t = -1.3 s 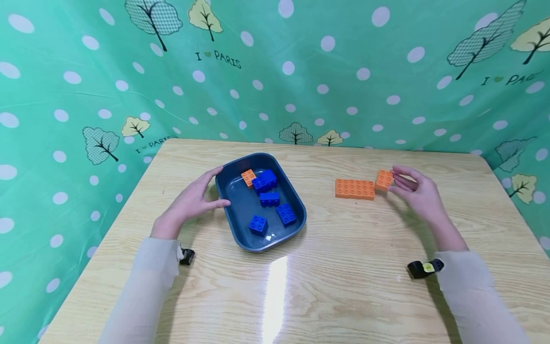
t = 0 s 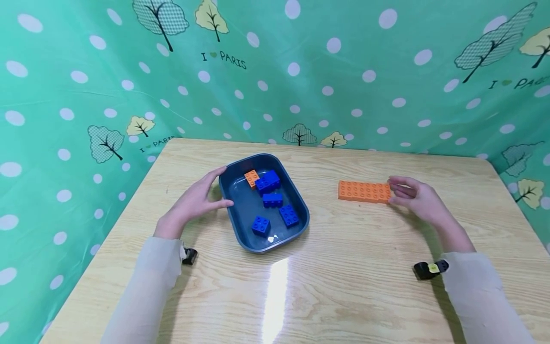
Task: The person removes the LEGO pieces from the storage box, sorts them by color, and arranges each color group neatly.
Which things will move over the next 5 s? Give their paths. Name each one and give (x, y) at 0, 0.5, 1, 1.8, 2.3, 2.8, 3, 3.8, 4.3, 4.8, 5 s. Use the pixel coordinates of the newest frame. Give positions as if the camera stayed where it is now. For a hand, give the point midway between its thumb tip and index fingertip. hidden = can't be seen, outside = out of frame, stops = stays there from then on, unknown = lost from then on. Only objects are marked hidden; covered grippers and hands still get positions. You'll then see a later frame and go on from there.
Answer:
orange LEGO brick: (252, 178) (252, 178) (252, 178) (252, 178) (252, 178) (247, 181) (244, 187) (241, 195) (239, 204) (239, 203) (241, 199)
right hand: (388, 188) (386, 178) (359, 167) (283, 167) (250, 162) (243, 177) (240, 184) (235, 184) (235, 197) (233, 202) (236, 198)

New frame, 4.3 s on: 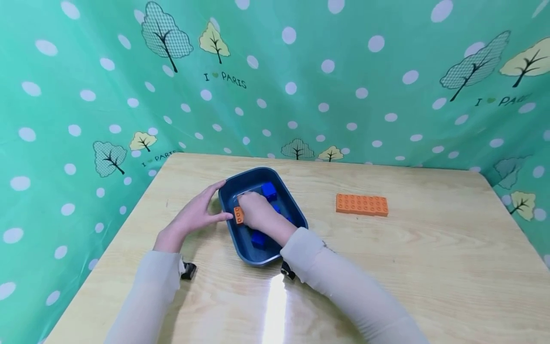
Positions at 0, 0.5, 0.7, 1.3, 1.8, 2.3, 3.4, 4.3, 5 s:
orange LEGO brick: (239, 215) (239, 214) (241, 210) (312, 185) (394, 188) (398, 203) (391, 202) stops
right hand: (235, 209) (233, 213) (236, 209) (311, 184) (395, 187) (400, 203) (381, 192) (328, 194) (287, 210)

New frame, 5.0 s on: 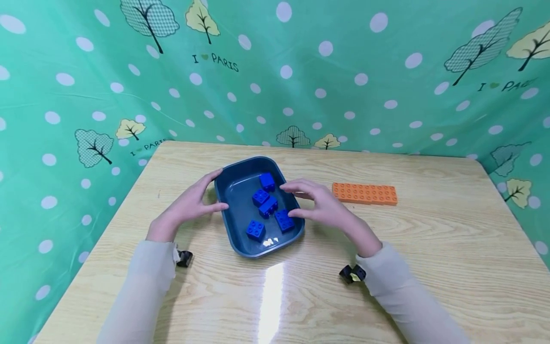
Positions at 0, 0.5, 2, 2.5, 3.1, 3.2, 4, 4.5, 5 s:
square blue LEGO brick: (255, 230) (255, 230) (320, 196) (339, 205) stops
right hand: (283, 202) (254, 218) (321, 195) (342, 204) (346, 205) (347, 201) (309, 188) (277, 190) (250, 191)

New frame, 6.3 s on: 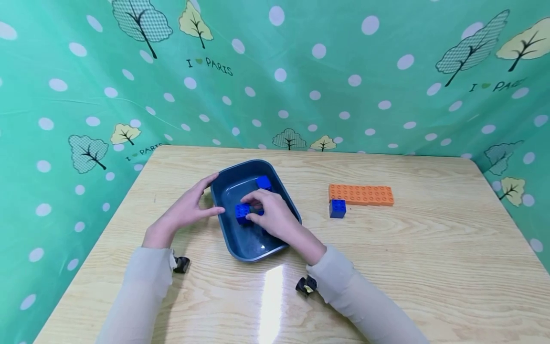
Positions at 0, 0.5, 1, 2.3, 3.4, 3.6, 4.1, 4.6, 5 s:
square blue LEGO brick: (243, 213) (265, 197) (321, 187) (355, 209) (350, 211) stops
rectangular blue LEGO brick: (259, 212) (259, 212) (259, 212) (259, 212) (259, 212) (259, 212) (259, 212) (259, 212) (245, 229)
right hand: (239, 209) (264, 194) (324, 184) (358, 207) (338, 201) (317, 201) (271, 212) (253, 219) (249, 222)

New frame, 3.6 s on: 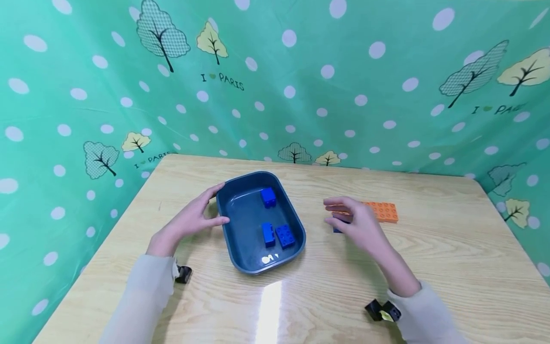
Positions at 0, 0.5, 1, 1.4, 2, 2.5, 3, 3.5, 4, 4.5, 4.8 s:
rectangular blue LEGO brick: (268, 234) (268, 234) (268, 234) (261, 235) (256, 247) (251, 252) (251, 248) (249, 249) (253, 231) (341, 203) (382, 215)
right hand: (323, 213) (277, 222) (258, 229) (254, 231) (247, 245) (249, 250) (248, 246) (248, 248) (253, 232) (343, 205) (386, 215)

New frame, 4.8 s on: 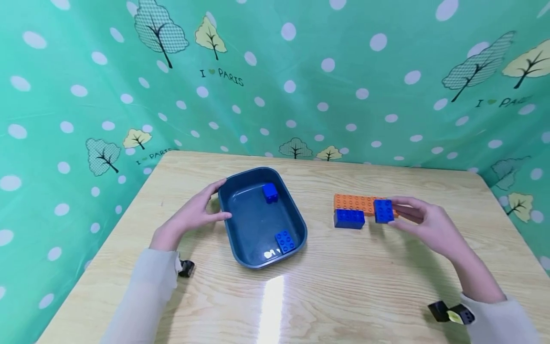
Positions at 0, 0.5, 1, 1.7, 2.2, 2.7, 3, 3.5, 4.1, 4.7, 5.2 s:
rectangular blue LEGO brick: (383, 211) (380, 232) (372, 226) stops
rectangular blue LEGO brick: (285, 242) (285, 242) (285, 242) (285, 242) (285, 242) (285, 242) (285, 242) (273, 243) (259, 244) (253, 236) (298, 201)
right hand: (387, 211) (383, 234) (374, 228) (376, 226) (362, 210) (303, 210) (272, 226) (265, 240) (254, 244) (252, 235) (299, 204)

